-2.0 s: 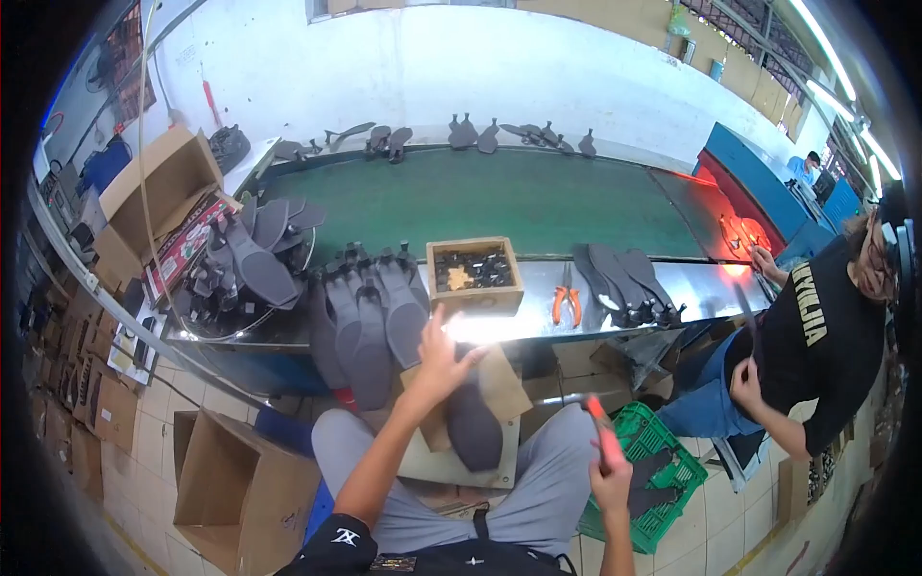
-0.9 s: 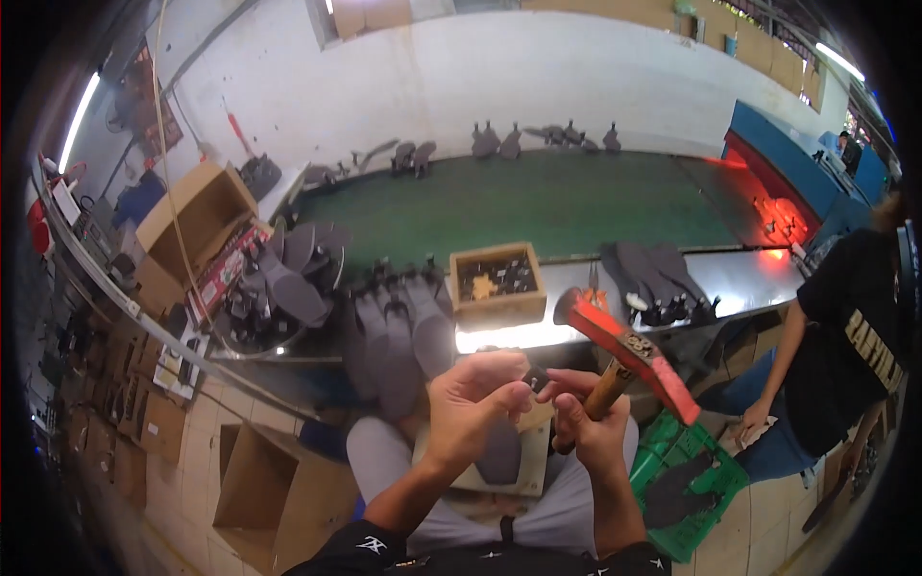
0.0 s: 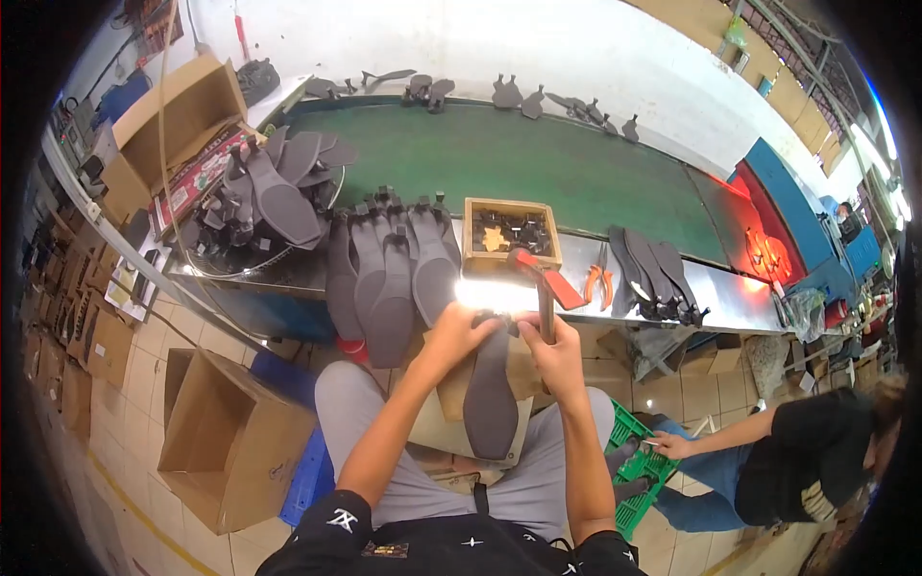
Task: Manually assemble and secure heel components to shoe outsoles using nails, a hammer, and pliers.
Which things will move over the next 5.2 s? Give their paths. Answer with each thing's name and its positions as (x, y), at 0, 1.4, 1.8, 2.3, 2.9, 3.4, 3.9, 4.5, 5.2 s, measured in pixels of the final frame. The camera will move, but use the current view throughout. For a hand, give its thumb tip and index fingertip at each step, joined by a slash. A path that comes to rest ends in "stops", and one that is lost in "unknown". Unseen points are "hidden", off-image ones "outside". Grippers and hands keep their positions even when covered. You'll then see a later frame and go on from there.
red-headed hammer with wooden handle: (546, 295) (550, 349) (574, 356) (590, 379) (495, 365) stops
orange-handled pliers: (599, 278) (599, 278) (599, 278) (599, 278) (599, 278) (613, 268) (569, 452) (564, 454) (593, 410)
dark gray heeled outsole: (490, 392) (492, 411) (491, 409) (497, 410) (452, 485) (474, 499) (494, 515) (489, 511) (469, 524)
small black heel tip: (490, 315) (503, 337) (500, 335) (505, 338) (464, 423) (487, 427) (506, 445) (497, 444) (480, 455)
left hand: (499, 327)/(495, 308) (498, 350)/(502, 332) (497, 352)/(487, 315) (503, 356)/(499, 321) (469, 444)/(476, 435) (490, 450)/(502, 455) (505, 465)/(504, 477) (501, 465)/(473, 471) (477, 476)/(477, 481)
right hand: (522, 327)/(521, 324) (549, 390)/(557, 357) (565, 406)/(576, 365) (557, 401)/(582, 362) (517, 386)/(517, 360) (609, 269)/(600, 275) (597, 481)/(578, 471) (586, 482)/(574, 472) (609, 441)/(586, 435)

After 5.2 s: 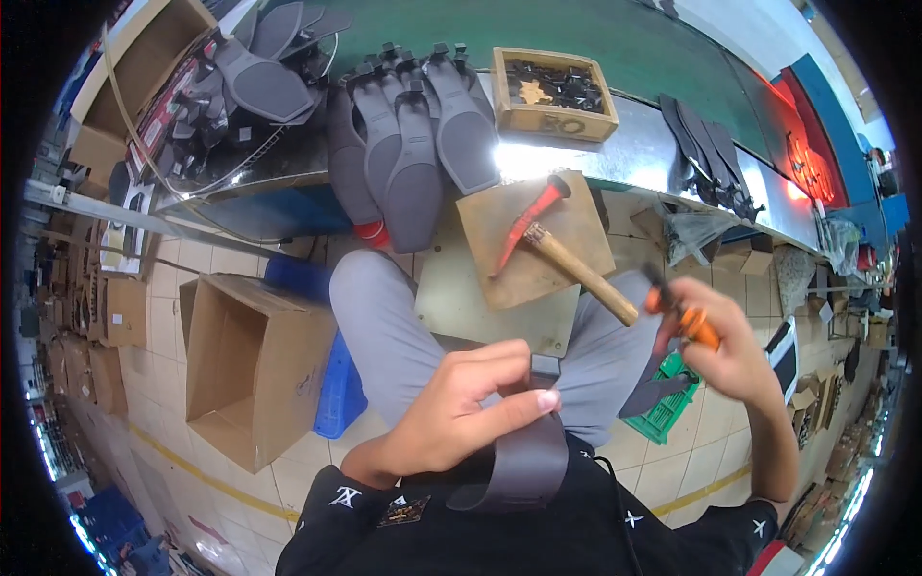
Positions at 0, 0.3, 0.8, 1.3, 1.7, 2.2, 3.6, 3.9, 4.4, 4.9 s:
red-headed hammer with wooden handle: (552, 249) (552, 249) (552, 249) (552, 249) (552, 249) hidden (594, 280) (695, 397) (687, 359) (750, 284)
orange-handled pliers: (674, 310) (672, 168) (664, 148) stops
dark gray heeled outsole: (529, 455) (546, 455) (564, 455) (566, 494) (558, 480) (427, 218) (408, 138) stops
dark gray heeled outsole: hidden hidden hidden hidden hidden hidden (541, 317) (547, 250) (556, 228) (556, 228)
small black heel tip: (545, 367) (565, 365) (596, 360) (601, 400) (588, 385) hidden hidden hidden hidden hidden
left hand: (544, 399)/(540, 400) (571, 396)/(529, 401) (602, 383)/(616, 399) (598, 436)/(610, 444) (591, 422)/(602, 434) (427, 156)/(404, 125) (541, 203)/(537, 181) (553, 151)/(532, 104) (549, 94)/(549, 86) (622, 147)/(611, 96)
right hand: (689, 352)/(666, 341) (667, 183)/(677, 179) (632, 355)/(556, 353) (648, 395)/(570, 408) (636, 393)/(561, 404) (676, 217)/(673, 208) (613, 330)/(622, 300) (650, 397)/(665, 379) (648, 346)/(639, 351) (685, 269)/(681, 242)

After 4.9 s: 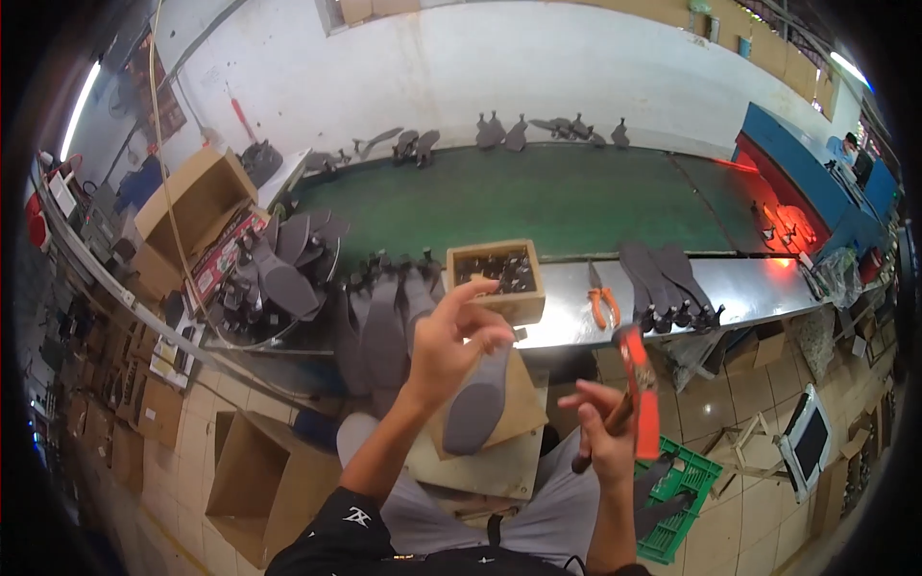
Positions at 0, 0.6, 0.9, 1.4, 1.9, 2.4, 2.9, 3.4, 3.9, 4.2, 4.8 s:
red-headed hammer with wooden handle: (628, 403) (614, 396) (611, 400) (567, 392) (552, 411) (546, 415) (538, 350) (497, 338) (478, 346) (530, 381) (509, 393)
dark gray heeled outsole: (478, 397) (477, 395) (477, 392) (431, 392) (431, 392) (431, 392) (455, 430) (459, 448) (440, 451) (450, 452) (453, 455)
small black heel tip: hidden hidden (543, 426) (514, 422) (491, 424) (486, 419) (483, 358) (490, 377) stops
left hand: (501, 327)/(490, 289) (498, 338)/(494, 308) (491, 324)/(489, 311) (498, 430)/(489, 388) (482, 420)/(483, 404) (473, 413)/(457, 381) (478, 364)/(474, 342) (492, 392)/(483, 377) (487, 388)/(484, 370) (490, 393)/(488, 376) (487, 396)/(484, 372)
right hand: (581, 406)/(582, 383) (555, 422)/(544, 398) (554, 422)/(552, 413) (524, 423)/(526, 417) (492, 431)/(499, 413) (488, 431)/(497, 418) (500, 370)/(505, 373) (487, 366)/(491, 359) (481, 367)/(482, 353) (514, 412)/(522, 386) (507, 415)/(510, 382)

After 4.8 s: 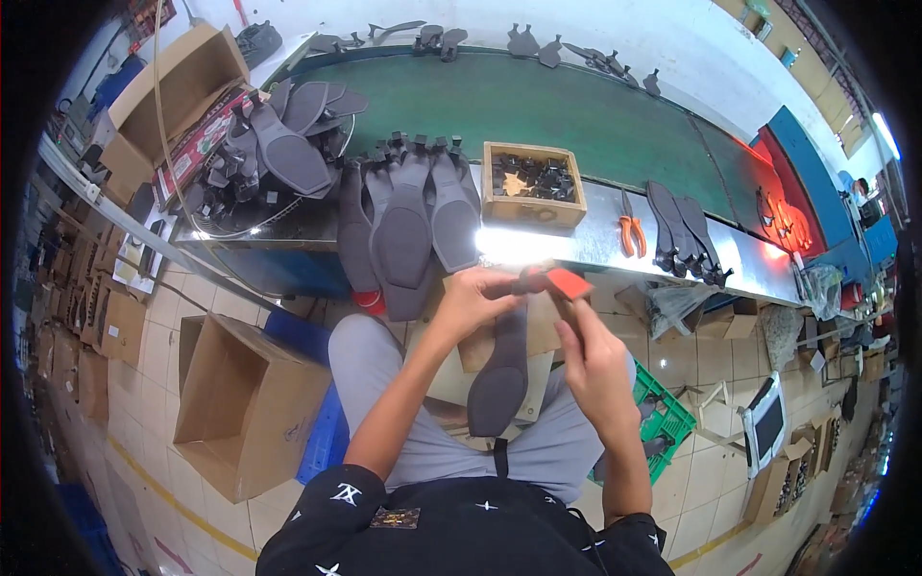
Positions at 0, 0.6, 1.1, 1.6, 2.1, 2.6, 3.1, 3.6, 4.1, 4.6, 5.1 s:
red-headed hammer with wooden handle: (568, 305) (562, 311) (519, 324) (520, 336) stops
orange-handled pliers: (630, 228) (630, 228) (630, 228) (617, 224) (636, 269) (594, 420) (589, 455) (603, 455) (599, 454) (657, 246) (624, 238)
dark gray heeled outsole: (501, 370) (502, 366) (513, 468) (504, 496) (506, 467) (509, 511) (503, 540) (509, 529) (509, 515) (508, 514) (485, 475)
small black heel tip: (519, 288) (518, 292) (532, 405) (534, 432) (511, 393) (522, 433) (519, 464) (529, 459) (524, 443) (528, 448) (493, 400)
left hand: (520, 306)/(516, 279) (514, 316)/(508, 266) (534, 432)/(524, 431) (533, 468)/(541, 474) (519, 415)/(529, 418) (525, 462)/(529, 464) (522, 499)/(528, 493) (529, 495)/(533, 495) (526, 474)/(523, 471) (533, 480)/(536, 482) (501, 428)/(514, 435)
right hand: (564, 329)/(573, 294) (557, 333)/(565, 306) (538, 343)/(536, 308) (600, 260)/(607, 261) (644, 289)/(617, 265) (620, 463)/(583, 454) (623, 503)/(594, 494) (633, 494)/(610, 482) (635, 488)/(615, 478) (656, 271)/(650, 272) (576, 301)/(578, 283)

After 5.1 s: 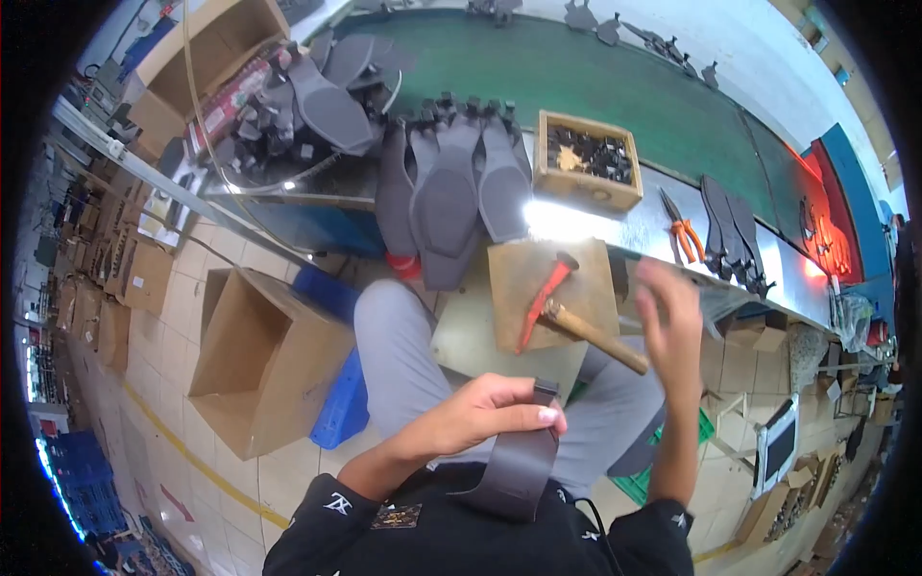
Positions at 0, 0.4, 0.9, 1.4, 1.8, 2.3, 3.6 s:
red-headed hammer with wooden handle: (565, 318) (565, 318) (565, 318) (565, 318) (565, 318) (565, 318) (707, 375)
dark gray heeled outsole: (519, 464) (456, 209) (460, 201) (463, 193) stops
dark gray heeled outsole: hidden hidden (739, 226) (671, 274) (529, 346) (525, 402) (574, 323)
left hand: (549, 419)/(559, 428) (464, 104)/(424, 64) (473, 137)/(435, 99) (628, 273)/(626, 252) (571, 434)/(576, 372) (521, 370)/(543, 349) (617, 163)/(609, 160)
right hand: (641, 296)/(646, 278) (702, 369)/(693, 365) (758, 230)/(753, 240) (698, 394)/(685, 338) (536, 388)/(540, 350) (548, 435)/(514, 436) (678, 371)/(667, 363)

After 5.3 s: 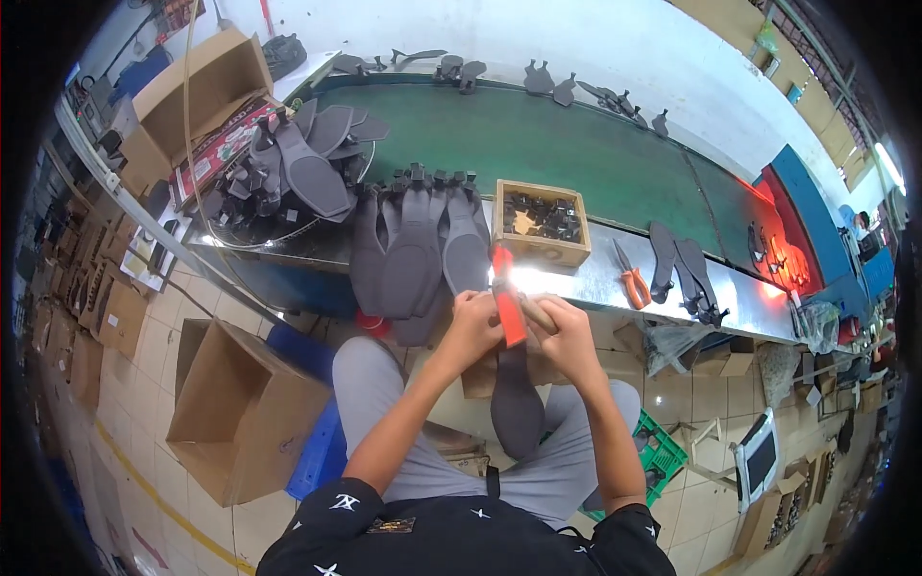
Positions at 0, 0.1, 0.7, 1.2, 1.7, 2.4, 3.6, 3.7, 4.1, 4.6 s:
red-headed hammer with wooden handle: (519, 301) (528, 297) (516, 308) (563, 333) (601, 368) (572, 342) (511, 355) stops
dark gray heeled outsole: (514, 392) (515, 391) (515, 392) (515, 390) (516, 390) (505, 446) (509, 542) (510, 538) (514, 548) (503, 549)
small black heel tip: hidden hidden hidden (518, 310) (519, 317) (521, 374) (545, 468) (547, 462) (561, 470) (553, 474)
left hand: (516, 328)/(511, 310) (516, 327)/(515, 311) (515, 327)/(514, 307) (516, 328)/(518, 308) (515, 343)/(498, 270) (517, 391)/(523, 374) (534, 489)/(532, 489) (541, 485)/(549, 488) (553, 488)/(561, 504) (548, 492)/(549, 512)
right hand: (529, 325)/(528, 306) (529, 322)/(530, 304) (532, 326)/(531, 310) (561, 380)/(569, 354) (569, 392)/(581, 362) (575, 368)/(581, 341) (548, 501)/(529, 454) (564, 486)/(527, 451) (589, 470)/(537, 469) (584, 467)/(533, 473)

